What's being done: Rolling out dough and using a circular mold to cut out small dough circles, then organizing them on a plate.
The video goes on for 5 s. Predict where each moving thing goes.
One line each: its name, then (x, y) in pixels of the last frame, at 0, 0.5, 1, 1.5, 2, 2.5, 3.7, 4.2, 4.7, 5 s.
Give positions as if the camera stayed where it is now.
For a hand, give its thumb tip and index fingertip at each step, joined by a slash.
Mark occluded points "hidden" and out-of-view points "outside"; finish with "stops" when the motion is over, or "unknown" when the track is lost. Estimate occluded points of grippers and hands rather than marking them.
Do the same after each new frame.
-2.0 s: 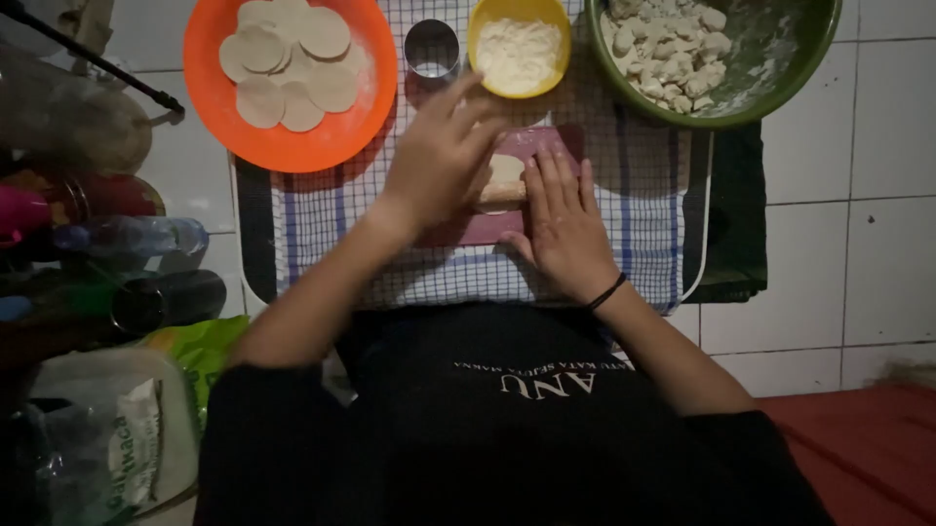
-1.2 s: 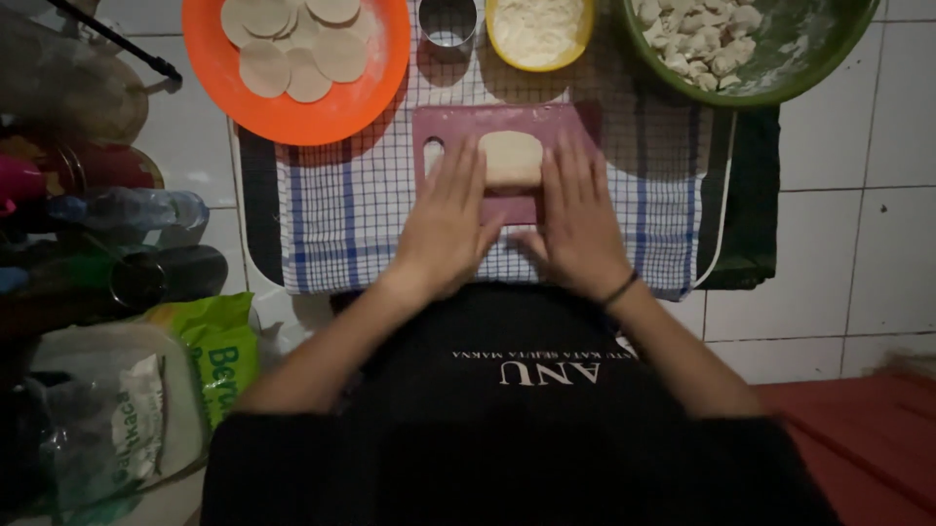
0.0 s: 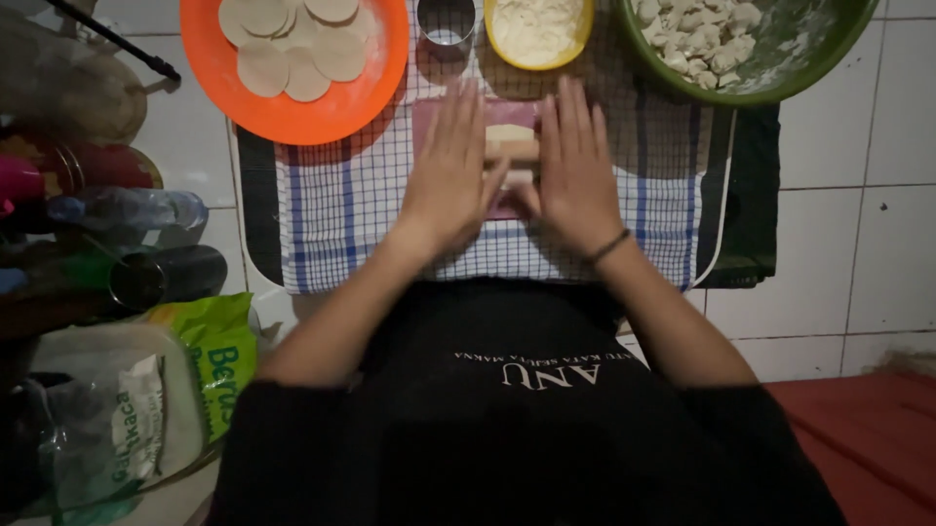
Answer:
wooden rolling pin: (512, 150) (509, 152) (512, 176) (511, 159) (590, 143) (616, 104) (623, 115) stops
left hand: (509, 159)/(479, 94) (507, 158)/(478, 94) (506, 205)/(484, 143) (507, 180)/(478, 118) (501, 180)/(464, 114) (485, 153)/(476, 139) (498, 141)/(498, 102) (487, 138)/(487, 91) (515, 200)/(498, 179) (490, 194)/(476, 122)
right hand: (505, 176)/(545, 97) (498, 174)/(541, 100) (508, 222)/(546, 145) (496, 197)/(547, 115) (610, 181)/(613, 145) (626, 161)/(644, 130) (566, 177)/(567, 143) (567, 180)/(564, 142) (562, 171)/(562, 145) (539, 179)/(551, 136)

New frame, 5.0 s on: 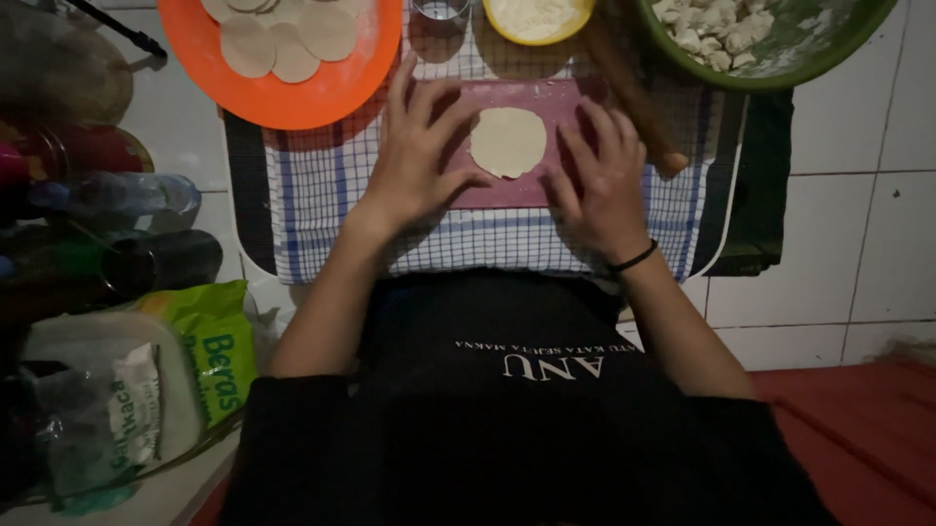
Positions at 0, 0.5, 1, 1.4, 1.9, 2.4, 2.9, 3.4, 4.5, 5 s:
flat round piece of dough: (509, 142) (509, 142) (525, 151) (526, 151) (518, 150) (504, 154) stops
left hand: (496, 182)/(483, 106) (525, 140)/(525, 112) (535, 141)/(533, 123) (545, 134)/(536, 127) (527, 116)/(541, 102) (519, 104)/(537, 85) (520, 108)/(540, 86) (519, 131)/(540, 105) (513, 123)/(534, 89) (508, 121)/(531, 87)
right hand: (546, 166)/(560, 122) (533, 171)/(541, 123) (544, 168)/(557, 121) (548, 167)/(558, 127) (546, 149)/(556, 151) (539, 162)/(540, 151) (524, 173)/(525, 158) (525, 158)/(537, 144) (530, 152)/(538, 149) (532, 152)/(539, 142)

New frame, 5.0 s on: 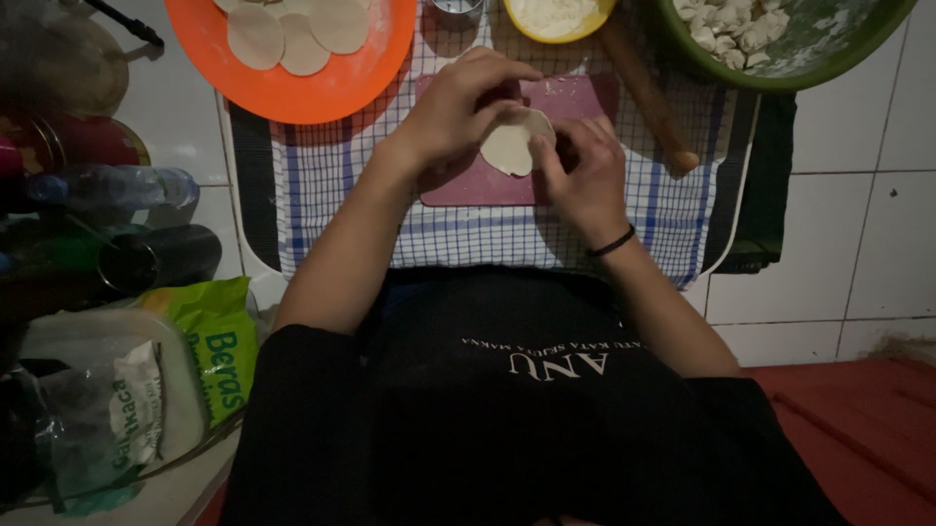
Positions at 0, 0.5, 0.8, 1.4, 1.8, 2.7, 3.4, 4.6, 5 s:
flat round piece of dough: (516, 142) (514, 139) (514, 139) (516, 127) (522, 123) (526, 112) (559, 90) (597, 102) (615, 91)
left hand: (514, 110)/(538, 76) (516, 90)/(525, 62) (517, 85)/(526, 58) (517, 96)/(525, 81) (502, 147)/(499, 131) (501, 117)/(508, 96) (508, 113)/(520, 38) (496, 125)/(495, 119) (525, 144)/(523, 118)
right hand: (538, 143)/(545, 133) (499, 171)/(507, 159) (488, 179)/(501, 159) (502, 158)/(511, 152) (522, 146)/(523, 136) (548, 117)/(550, 102) (582, 101)/(588, 90) (606, 113)/(624, 100) (623, 109)/(640, 98)

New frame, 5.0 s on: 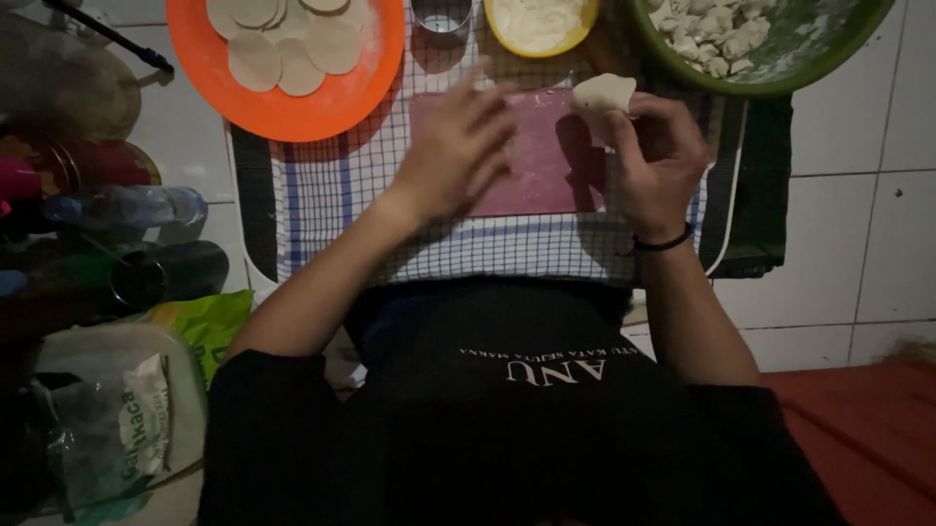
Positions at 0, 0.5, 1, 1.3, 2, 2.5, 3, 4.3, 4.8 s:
flat round piece of dough: (603, 101) (602, 105) (575, 86) (515, 153) stops
round metal cutter ring: (442, 10) (442, 10) (442, 10) (442, 10) (442, 10) (442, 10) (442, 10) (514, 143) (510, 139)
left hand: (518, 155)/(515, 129) (533, 182)/(544, 117) (505, 149)/(489, 84) (468, 123)/(477, 80) (493, 134)/(489, 100) (497, 142)/(493, 130) (500, 134)/(486, 127) (497, 182)/(497, 124) (473, 111)/(488, 86)
right hand: (611, 118)/(627, 108) (610, 120)/(624, 114) (587, 115)/(579, 99) (514, 204)/(506, 186) (526, 177)/(535, 153) (520, 172)/(515, 141) (579, 127)/(581, 121) (572, 123)/(575, 109) (543, 149)/(551, 95)

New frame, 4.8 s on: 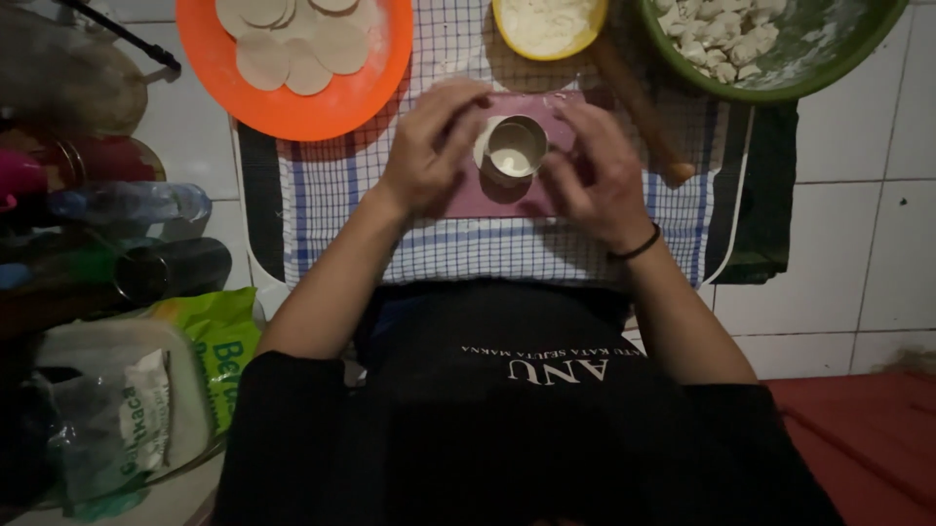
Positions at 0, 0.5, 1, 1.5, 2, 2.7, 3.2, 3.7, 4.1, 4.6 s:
round metal cutter ring: (515, 146) (522, 141) (518, 145) (518, 151) (524, 147) (522, 144) (526, 147) (525, 148) (525, 148) (533, 138)
left hand: (480, 119)/(495, 94) (494, 116)/(497, 103) (498, 130)/(501, 117) (496, 134)/(507, 119) (491, 190)/(515, 96) (494, 174)/(510, 79) (494, 172)/(510, 81) (494, 172)/(509, 82) (492, 178)/(508, 86) (510, 177)/(510, 87)
right hand: (547, 156)/(556, 104) (482, 137)/(511, 84) (493, 132)/(504, 126) (492, 141)/(500, 133) (501, 129)/(511, 124) (494, 132)/(503, 127) (499, 135)/(506, 130) (494, 139)/(502, 135) (496, 134)/(500, 125) (514, 163)/(529, 79)

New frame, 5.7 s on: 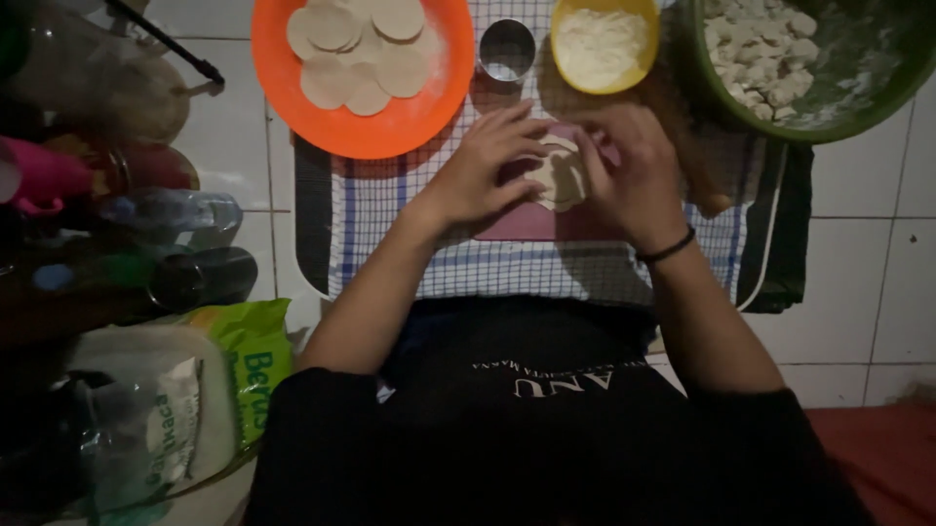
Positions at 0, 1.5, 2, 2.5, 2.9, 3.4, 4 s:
flat round piece of dough: (557, 174) (569, 176) (528, 183) (390, 151) (337, 127) (346, 119) (378, 99)
left hand: (540, 194)/(546, 162) (561, 175)/(575, 139) (517, 192)/(520, 176) (375, 136)/(372, 128) (334, 110)/(326, 107) (346, 97)/(343, 99) (372, 83)/(370, 79)
right hand: (581, 138)/(578, 124) (572, 204)/(580, 152) (563, 186)/(545, 182) (425, 134)/(401, 126) (364, 121)/(355, 112) (377, 103)/(380, 97) (383, 70)/(385, 74)

